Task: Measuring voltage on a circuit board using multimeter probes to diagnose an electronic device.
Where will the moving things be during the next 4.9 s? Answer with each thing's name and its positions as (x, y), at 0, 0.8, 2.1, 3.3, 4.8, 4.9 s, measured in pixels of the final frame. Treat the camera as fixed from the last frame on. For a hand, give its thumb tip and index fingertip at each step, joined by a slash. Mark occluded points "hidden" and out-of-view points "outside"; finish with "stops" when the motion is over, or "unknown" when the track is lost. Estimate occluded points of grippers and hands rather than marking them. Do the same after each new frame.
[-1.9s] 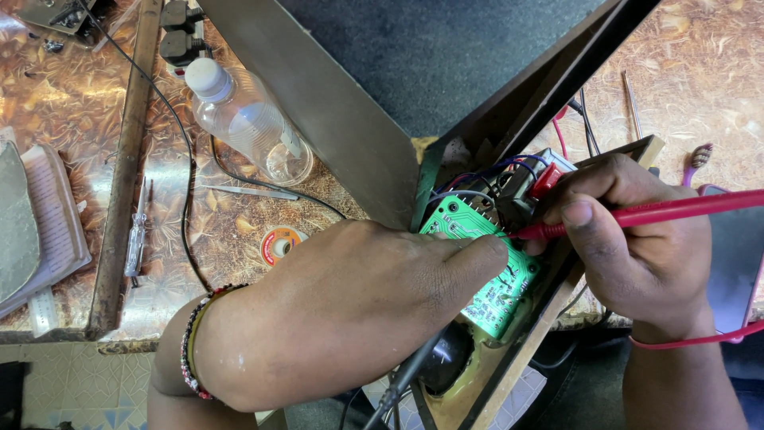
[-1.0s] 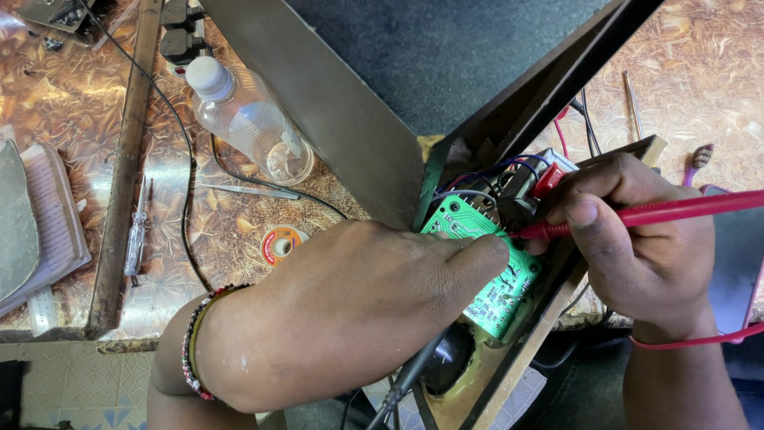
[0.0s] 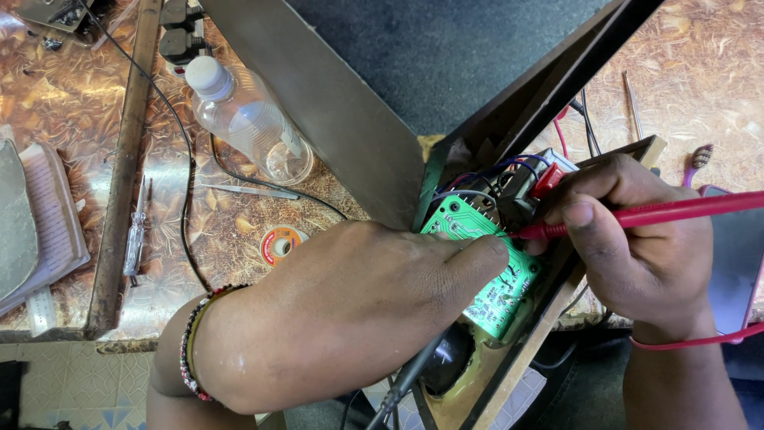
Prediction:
red multimeter probe: (645, 215) (645, 216) (642, 215) outside (664, 234) (655, 226)
black multimeter probe: (419, 357) (420, 359) (421, 359) (400, 405) (407, 365) (408, 357)
left hand: (442, 296)/(456, 286) (440, 301)/(449, 291) (443, 296)/(453, 286) outside/(498, 292) (425, 293)/(511, 272) (424, 289)/(510, 267)
right hand: (572, 198)/(561, 220) (573, 198)/(560, 222) (570, 199)/(559, 218) outside/(755, 115) (595, 248)/(555, 209) (607, 236)/(557, 208)

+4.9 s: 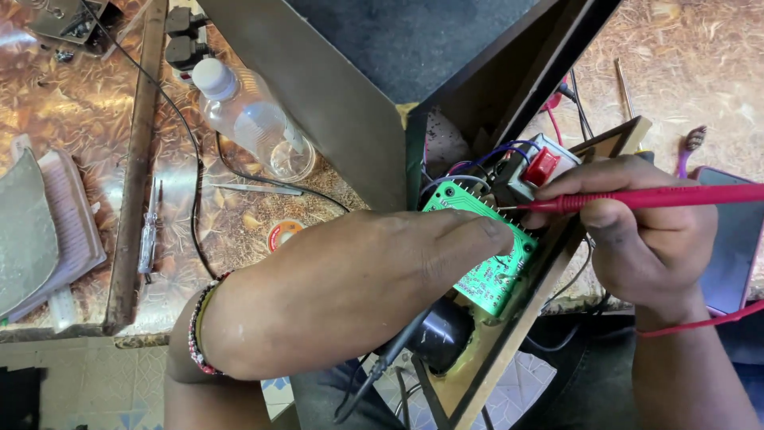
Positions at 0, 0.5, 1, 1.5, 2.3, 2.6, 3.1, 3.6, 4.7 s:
red multimeter probe: (639, 198) (618, 208) (617, 205) (619, 208) (617, 206) (617, 207) (616, 207) (616, 205) (611, 215)
black multimeter probe: (408, 331) (412, 318) (416, 320) (412, 321) (417, 315) (417, 317) (417, 324) (417, 327) (411, 328)
left hand: (422, 268)/(502, 243) (406, 253)/(472, 247) (420, 257)/(464, 265) (430, 261)/(466, 266) (456, 264)/(441, 264) (452, 265)/(444, 264) (457, 270)/(444, 268) (449, 264)/(442, 268) (415, 264)/(436, 248)
right hand: (593, 210)/(548, 189) (555, 211)/(527, 205) (561, 211)/(531, 197) (570, 217)/(534, 198) (553, 206)/(525, 203) (548, 206)/(524, 203) (548, 206)/(525, 203) (557, 201)/(530, 199) (540, 208)/(527, 201)

